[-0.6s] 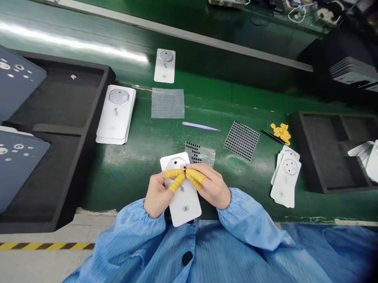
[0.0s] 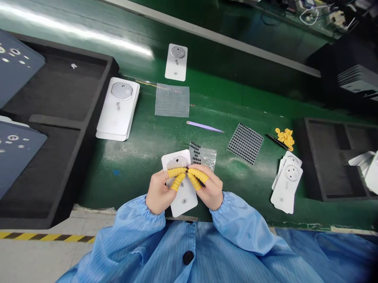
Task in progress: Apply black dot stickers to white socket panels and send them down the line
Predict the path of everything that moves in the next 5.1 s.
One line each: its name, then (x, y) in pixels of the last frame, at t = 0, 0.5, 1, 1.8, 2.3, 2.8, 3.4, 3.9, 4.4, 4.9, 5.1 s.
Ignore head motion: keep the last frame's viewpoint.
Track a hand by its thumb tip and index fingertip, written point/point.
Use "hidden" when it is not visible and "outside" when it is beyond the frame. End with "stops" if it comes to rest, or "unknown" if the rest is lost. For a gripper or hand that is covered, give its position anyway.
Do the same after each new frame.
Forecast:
clear sheet of black dot stickers: (203, 157) (201, 157) (201, 150) stops
white panel with round module: (180, 183) (180, 183) (162, 180) (182, 186) (190, 195) (187, 189) (185, 186) (177, 184) (183, 183) (290, 182) (288, 183)
white panel with round module: (176, 62) (176, 62) (176, 62) (176, 62) (176, 62) (176, 62) (176, 62) (176, 62) (176, 62) (176, 62) (243, 68)
left hand: (182, 178)/(188, 171) (182, 179)/(186, 170) (156, 175)/(133, 147) (174, 191)/(177, 189) (186, 190)/(184, 166) (184, 174)/(186, 165) (183, 173)/(184, 170) (184, 170)/(182, 166) (184, 170)/(180, 165) unknown
right hand: (192, 178)/(188, 172) (191, 174)/(186, 169) (191, 177)/(184, 169) (185, 191)/(174, 174) (190, 192)/(179, 171) (201, 166)/(204, 147) (198, 169)/(201, 152) (192, 166)/(191, 150) (180, 171)/(189, 142) (308, 172)/(320, 159) (298, 171)/(310, 161)

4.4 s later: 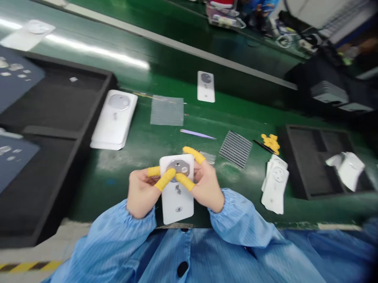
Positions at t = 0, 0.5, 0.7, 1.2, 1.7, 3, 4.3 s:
clear sheet of black dot stickers: (206, 158) (206, 158) (206, 158) (206, 158) (199, 175) (190, 176) (189, 172)
white panel with round module: (177, 189) (278, 183) stops
white panel with round module: (206, 86) (206, 86) (211, 86) (203, 87) (194, 75) (171, 171) (165, 179)
right hand: (174, 177)/(182, 149) (290, 172)/(299, 160) (282, 172)/(292, 162) (212, 189)/(217, 171) (201, 188)/(195, 178) (198, 198)/(189, 186) (195, 176)/(191, 171)

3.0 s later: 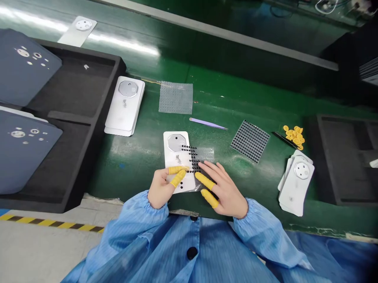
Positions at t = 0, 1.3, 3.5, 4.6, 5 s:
clear sheet of black dot stickers: (197, 166) (197, 162) (200, 154) (198, 151) (203, 146)
white panel with round module: (179, 160) (163, 164) (141, 188) (182, 188) (165, 178)
left hand: (191, 174)/(188, 170) (172, 178)/(158, 148) (160, 159)/(147, 146) (187, 179)/(194, 173) (168, 171)/(169, 159)
right hand: (205, 189)/(196, 177) (202, 166)/(198, 161) (208, 170)/(204, 158) (196, 173)/(189, 170) (197, 165)/(193, 163)

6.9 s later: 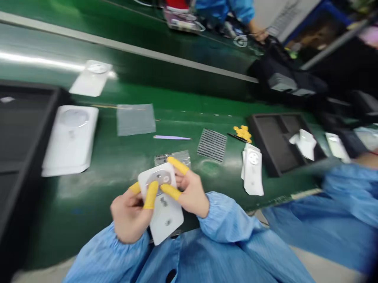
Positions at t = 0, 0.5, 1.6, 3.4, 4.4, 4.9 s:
clear sheet of black dot stickers: (173, 160) (173, 160) (170, 167) (180, 161) stops
white panel with round module: (162, 202) (259, 171) (255, 171) stops
white panel with round module: (92, 78) (92, 78) (92, 78) (123, 77) (168, 188) (168, 187)
left hand: (158, 185)/(154, 179) (143, 186)/(142, 173) (160, 190)/(169, 186) (133, 79)/(127, 76) (175, 198)/(167, 175) (172, 198)/(167, 173)
right hand: (158, 196)/(167, 159) (260, 157)/(269, 147) (168, 186)/(158, 185) (171, 183)/(166, 180) (180, 184)/(172, 176) (176, 195)/(166, 183)

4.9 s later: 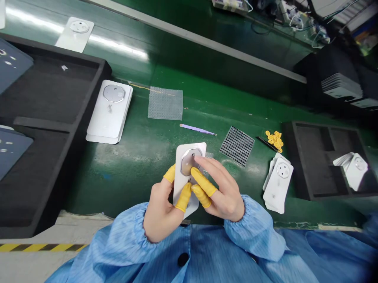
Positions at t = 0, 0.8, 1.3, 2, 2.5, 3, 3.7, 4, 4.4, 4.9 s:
clear sheet of black dot stickers: (209, 157) (209, 157) (209, 157) (209, 157) (209, 157) (193, 165) (192, 157) (189, 161) (199, 153) (199, 153)
white panel with round module: (189, 180) (189, 185) (188, 181) (184, 187) (180, 184) (178, 185) (177, 186) (172, 189) (143, 178) (178, 192)
left hand: (190, 191)/(189, 165) (195, 196)/(190, 161) (191, 193)/(188, 162) (192, 182)/(188, 174) (187, 178)/(183, 174) unknown
right hand: (196, 190)/(189, 176) (201, 193)/(196, 172) (195, 189)/(188, 169) (199, 178)/(206, 163) (196, 180)/(204, 164) (195, 177)/(190, 168) (190, 180)/(184, 174) (188, 170)/(184, 170) (196, 167)/(193, 166) (182, 196)/(178, 184)

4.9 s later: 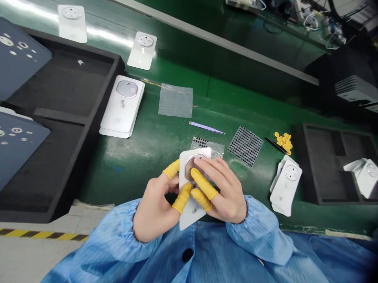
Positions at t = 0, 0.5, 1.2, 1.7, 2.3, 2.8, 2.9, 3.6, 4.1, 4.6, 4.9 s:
clear sheet of black dot stickers: (208, 149) (208, 149) (208, 149) (208, 149) (208, 149) (210, 161) (208, 162) (205, 164) (206, 162) (205, 160) (195, 165)
white panel with round module: (194, 187) (193, 187) (196, 186) (195, 181) (256, 183) (282, 181) stops
left hand: (193, 195)/(197, 169) (191, 192)/(199, 170) (199, 172)/(200, 169) (199, 185)/(195, 175) (208, 174)/(211, 165) (190, 166)/(191, 159) (194, 168)/(193, 161) (198, 173)/(194, 166) (201, 170)/(191, 162) (200, 167)/(189, 158) (185, 163)/(181, 130)
right hand: (194, 191)/(190, 179) (194, 188)/(188, 170) (207, 171)/(214, 147) (203, 182)/(211, 150) (264, 175)/(280, 161) (214, 172)/(210, 160) (203, 171)/(197, 162) (204, 171)/(198, 168) (203, 175)/(196, 168) (206, 168)/(202, 164) (209, 164)/(208, 162)

